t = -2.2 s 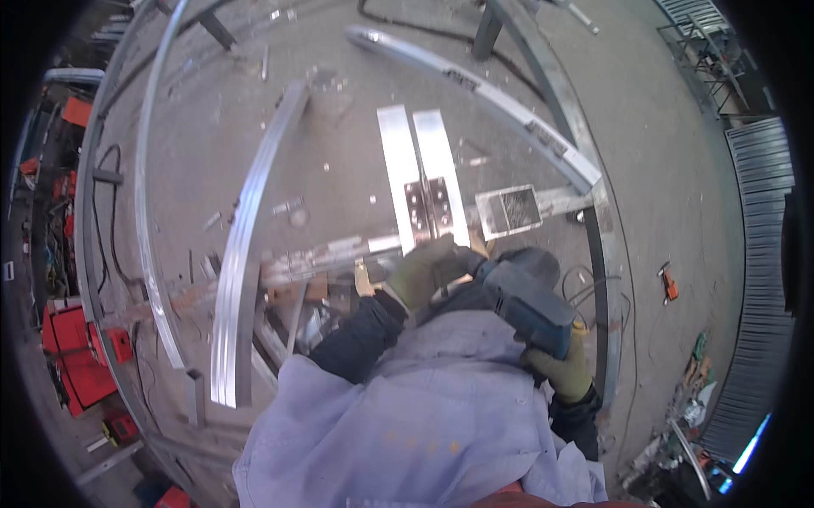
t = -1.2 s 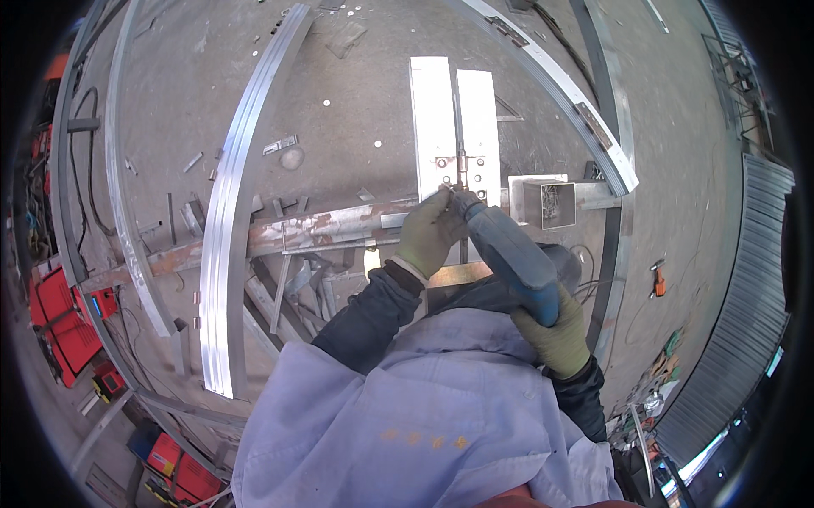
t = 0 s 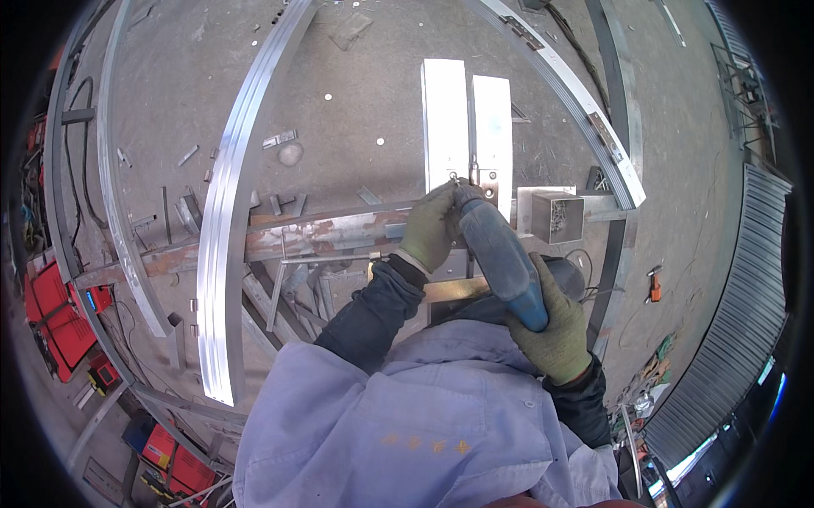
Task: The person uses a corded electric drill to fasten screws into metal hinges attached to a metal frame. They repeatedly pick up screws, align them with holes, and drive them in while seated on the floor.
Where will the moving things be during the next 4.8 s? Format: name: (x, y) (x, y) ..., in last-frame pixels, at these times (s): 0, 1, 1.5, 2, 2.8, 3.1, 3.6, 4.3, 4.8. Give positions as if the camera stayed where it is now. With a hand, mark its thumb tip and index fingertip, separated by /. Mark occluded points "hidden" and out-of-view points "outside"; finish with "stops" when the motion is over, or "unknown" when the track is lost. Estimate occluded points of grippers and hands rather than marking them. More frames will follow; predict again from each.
blue-grey corded electric drill: (501, 255) (481, 201) (486, 215) (488, 213) (492, 220) (484, 230) (491, 231) (488, 214) (488, 214)
left hand: (457, 194)/(475, 192) (545, 252)/(558, 189) (563, 270)/(576, 187) (576, 248)/(582, 198) (573, 282)/(580, 190) (537, 285)/(554, 251) (554, 286)/(580, 245) (553, 265)/(578, 220) (549, 264)/(574, 220)
right hand: (515, 317)/(533, 252) (521, 311)/(532, 248) (517, 343)/(533, 297) (527, 341)/(535, 280) (535, 340)/(538, 275) (529, 339)/(527, 281) (534, 320)/(537, 257) (547, 294)/(532, 231) (554, 300)/(538, 235)

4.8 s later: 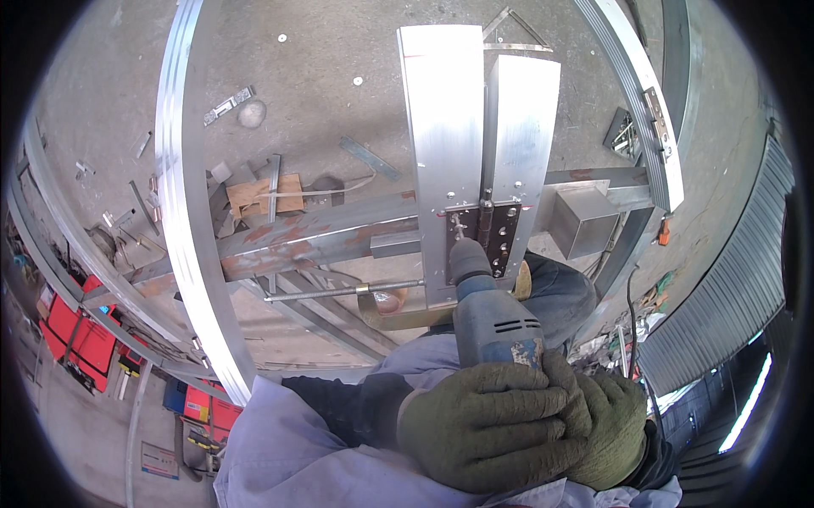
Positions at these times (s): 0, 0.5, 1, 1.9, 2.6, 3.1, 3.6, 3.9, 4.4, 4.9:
blue-grey corded electric drill: (497, 325) (495, 326) (495, 326) (495, 326) (497, 324) (497, 325) (494, 325) (496, 323) (502, 318) (493, 306)
left hand: (532, 460)/(577, 440) (531, 460)/(575, 439) (541, 459)/(562, 453) (540, 461)/(560, 452) (540, 461)/(564, 453) (542, 461)/(561, 453) (538, 461)/(555, 452) (535, 460)/(553, 452) (537, 456)/(569, 443) (548, 421)/(569, 406)
right hand: (539, 437)/(549, 371) (547, 436)/(548, 371) (547, 438)/(551, 372) (549, 438)/(554, 379) (548, 431)/(554, 379) (550, 426)/(554, 381) (543, 428)/(555, 372) (529, 428)/(549, 356) (546, 419)/(559, 342) (551, 397)/(555, 328)

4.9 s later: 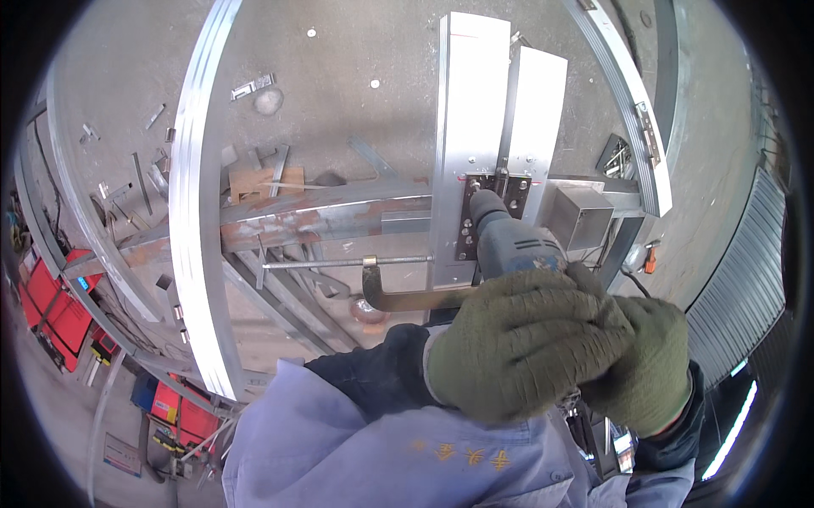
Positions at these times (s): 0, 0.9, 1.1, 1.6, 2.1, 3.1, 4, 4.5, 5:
blue-grey corded electric drill: (515, 248) (590, 303) (604, 307) (529, 230) (649, 340) (562, 398) (598, 410) (590, 436) (562, 437)
left hand: (580, 363)/(603, 333) (599, 276)/(617, 250) (603, 282)/(633, 249) (468, 246)/(481, 181) (414, 262)/(426, 241) (558, 333)/(549, 332) (627, 344)/(619, 339) (642, 391)/(631, 383) (622, 383)/(607, 387)
right hand: (570, 356)/(574, 268) (574, 306)/(578, 247) (585, 306)/(592, 243) (543, 283)/(545, 218) (614, 382)/(636, 340) (532, 421)/(540, 403) (577, 438)/(579, 418) (570, 460)/(571, 438) (549, 462)/(552, 442)

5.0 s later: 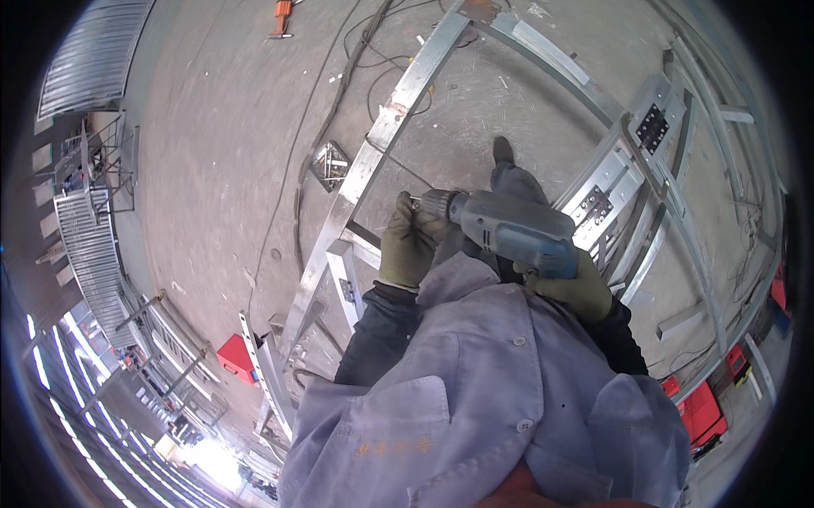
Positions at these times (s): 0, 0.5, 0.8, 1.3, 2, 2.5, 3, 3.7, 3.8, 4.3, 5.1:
blue-grey corded electric drill: (511, 230) (526, 220) (534, 228) (535, 258) (540, 286) (588, 305) (605, 300) (623, 266) (635, 263) (633, 275) (663, 256)
small metal screw: (413, 201) (440, 188) (460, 189) (464, 222) hidden hidden (593, 240) (600, 225) (601, 223) (606, 211) hidden
left hand: (395, 203)/(420, 197) (426, 181)/(445, 186) (449, 179)/(463, 187) (456, 209)/(467, 219) (470, 223)/(480, 230) (564, 254)/(570, 231) (584, 267)/(591, 265) (593, 209)/(592, 214) (601, 201)/(601, 205) (599, 218)/(599, 216) (598, 202)/(595, 197)
right hand: (533, 287)/(523, 251) (550, 269)/(540, 246) (546, 274)/(542, 251) (548, 301)/(548, 278) (546, 330)/(552, 281) (576, 343)/(594, 314) (589, 334)/(599, 314) (613, 305)/(622, 282) (623, 302)/(630, 279) (625, 312)/(622, 285) (657, 293)/(647, 268)

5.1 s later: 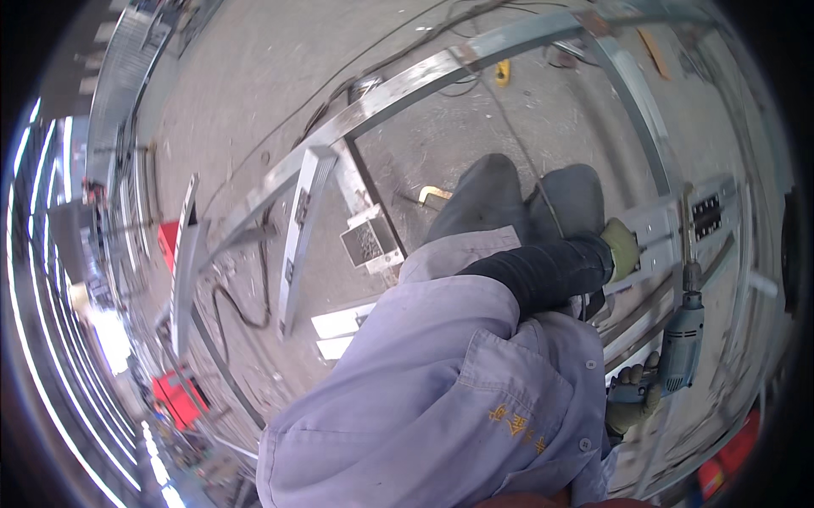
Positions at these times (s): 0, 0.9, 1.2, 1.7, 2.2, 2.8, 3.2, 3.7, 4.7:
blue-grey corded electric drill: (680, 345) (701, 293) (692, 344) (676, 376) (679, 367) (679, 381) (625, 380) (597, 360) (599, 353)
left hand: (623, 262)/(620, 256) (626, 260)/(631, 253) (617, 258)/(619, 248) (597, 273)/(590, 251) (601, 272)/(590, 252) (602, 267)/(592, 249) (609, 305)/(598, 291) (578, 350)/(578, 331) (579, 345)/(576, 327)
right hand: (655, 388)/(655, 354) (677, 349)/(667, 313) (660, 403)/(663, 354) (646, 412)/(658, 375) (652, 404)/(660, 366) (648, 414)/(659, 380) (596, 411)/(604, 396) (572, 395)/(600, 371) (578, 389)/(607, 364)

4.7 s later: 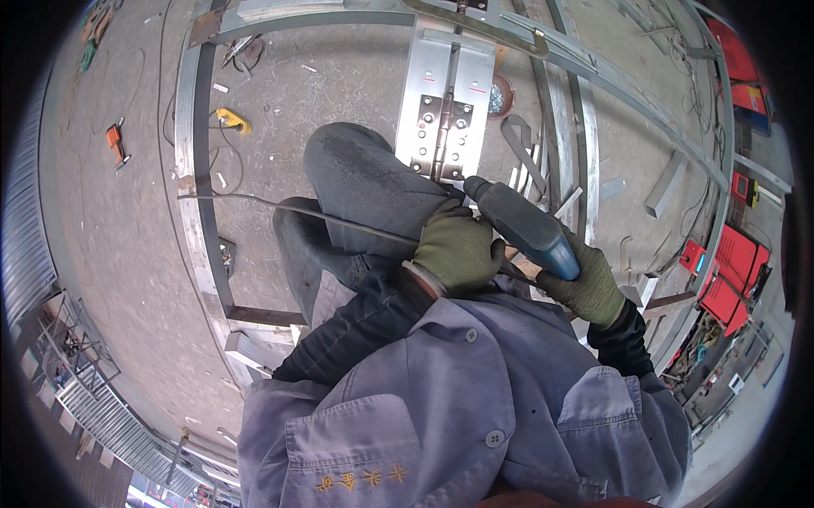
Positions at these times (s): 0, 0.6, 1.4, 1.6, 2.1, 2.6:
blue-grey corded electric drill: (525, 227) (522, 223) (485, 188) (485, 189) (477, 197) (470, 193)
left hand: (499, 246)/(483, 230) (495, 241)/(484, 226) (566, 209)/(576, 164) (566, 225)/(572, 176) (533, 257)/(557, 218) (516, 256)/(532, 216)
right hand: (541, 281)/(547, 220) (542, 274)/(547, 209) (540, 287)/(541, 248) (536, 286)/(540, 242) (517, 304)/(528, 259) (503, 299)/(519, 260)

